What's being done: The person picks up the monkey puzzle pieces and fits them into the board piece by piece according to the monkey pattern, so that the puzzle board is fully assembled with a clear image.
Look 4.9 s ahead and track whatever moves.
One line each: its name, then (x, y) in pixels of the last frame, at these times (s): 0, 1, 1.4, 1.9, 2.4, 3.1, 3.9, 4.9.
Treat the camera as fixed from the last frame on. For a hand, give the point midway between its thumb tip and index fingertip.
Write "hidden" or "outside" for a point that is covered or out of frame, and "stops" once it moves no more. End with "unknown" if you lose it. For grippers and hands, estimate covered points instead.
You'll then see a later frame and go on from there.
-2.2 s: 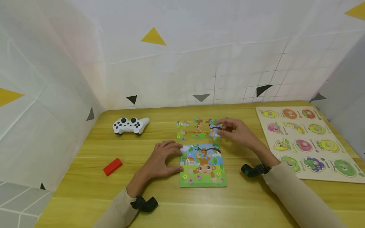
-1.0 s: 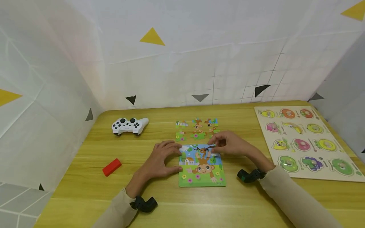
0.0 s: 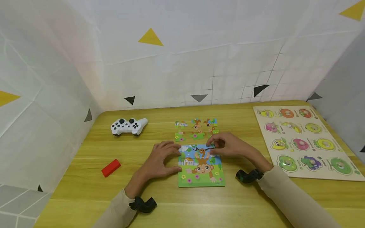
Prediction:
right hand: (212, 150) (211, 153) (211, 153) (211, 153) (212, 147) (212, 143) (204, 136) (191, 125)

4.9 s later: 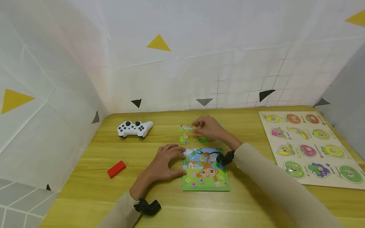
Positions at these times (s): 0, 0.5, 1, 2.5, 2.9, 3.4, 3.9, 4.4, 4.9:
puzzle piece with house and fence: (186, 128) (186, 128) (185, 127) (185, 125) (185, 124) (187, 124) (194, 126) (201, 129) (204, 136)
right hand: (196, 129) (193, 126) (191, 127) (189, 126) (190, 123) (191, 122) (199, 123) (207, 128) (211, 135)

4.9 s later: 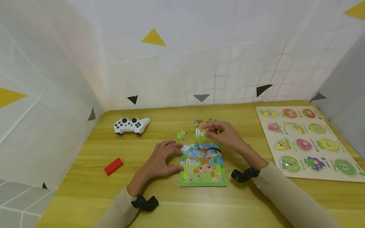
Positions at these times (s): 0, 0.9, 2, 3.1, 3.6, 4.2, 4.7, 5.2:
puzzle piece with house and fence: (201, 132) (192, 156) (189, 161) hidden (189, 161) stops
right hand: (208, 131) (198, 154) (193, 162) unknown

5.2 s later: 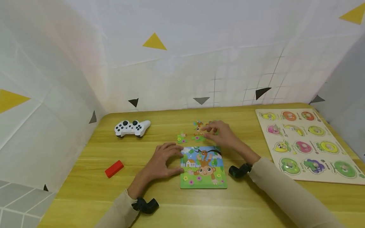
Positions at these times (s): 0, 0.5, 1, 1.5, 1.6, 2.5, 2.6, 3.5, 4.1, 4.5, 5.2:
puzzle piece with monkey forehead and eye: (198, 126) (198, 126) (198, 126) (198, 126) (198, 126) (198, 125) (198, 125) (199, 123) (200, 123) (201, 124) (204, 132)
right hand: (207, 133) (207, 128) (203, 126) (202, 124) (201, 124) (200, 123) (200, 123) (201, 120) (202, 118) (203, 120) (208, 128)

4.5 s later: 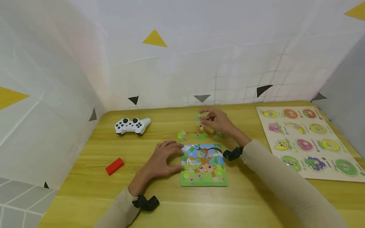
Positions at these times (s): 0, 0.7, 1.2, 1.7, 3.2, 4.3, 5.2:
puzzle piece with monkey forehead and eye: (201, 122) (204, 130) (204, 144) (205, 155) (203, 163) stops
right hand: (204, 118) (209, 126) (209, 137) (209, 146) (204, 160) (204, 168) (206, 158)

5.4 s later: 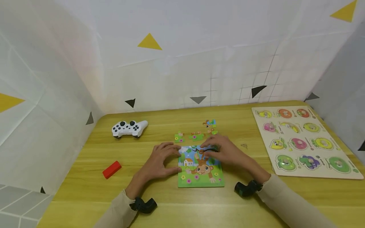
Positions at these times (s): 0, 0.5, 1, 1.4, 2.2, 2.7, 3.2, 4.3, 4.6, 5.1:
puzzle piece with monkey eye and tree: (210, 124) (210, 124) (210, 124) (210, 124) (212, 120) (213, 118) (216, 120) (213, 136) (212, 144) (210, 155)
right hand: (207, 152) (218, 134) (218, 122) (216, 122) (217, 121) (219, 117) (221, 118) (219, 134) (218, 142) (215, 153)

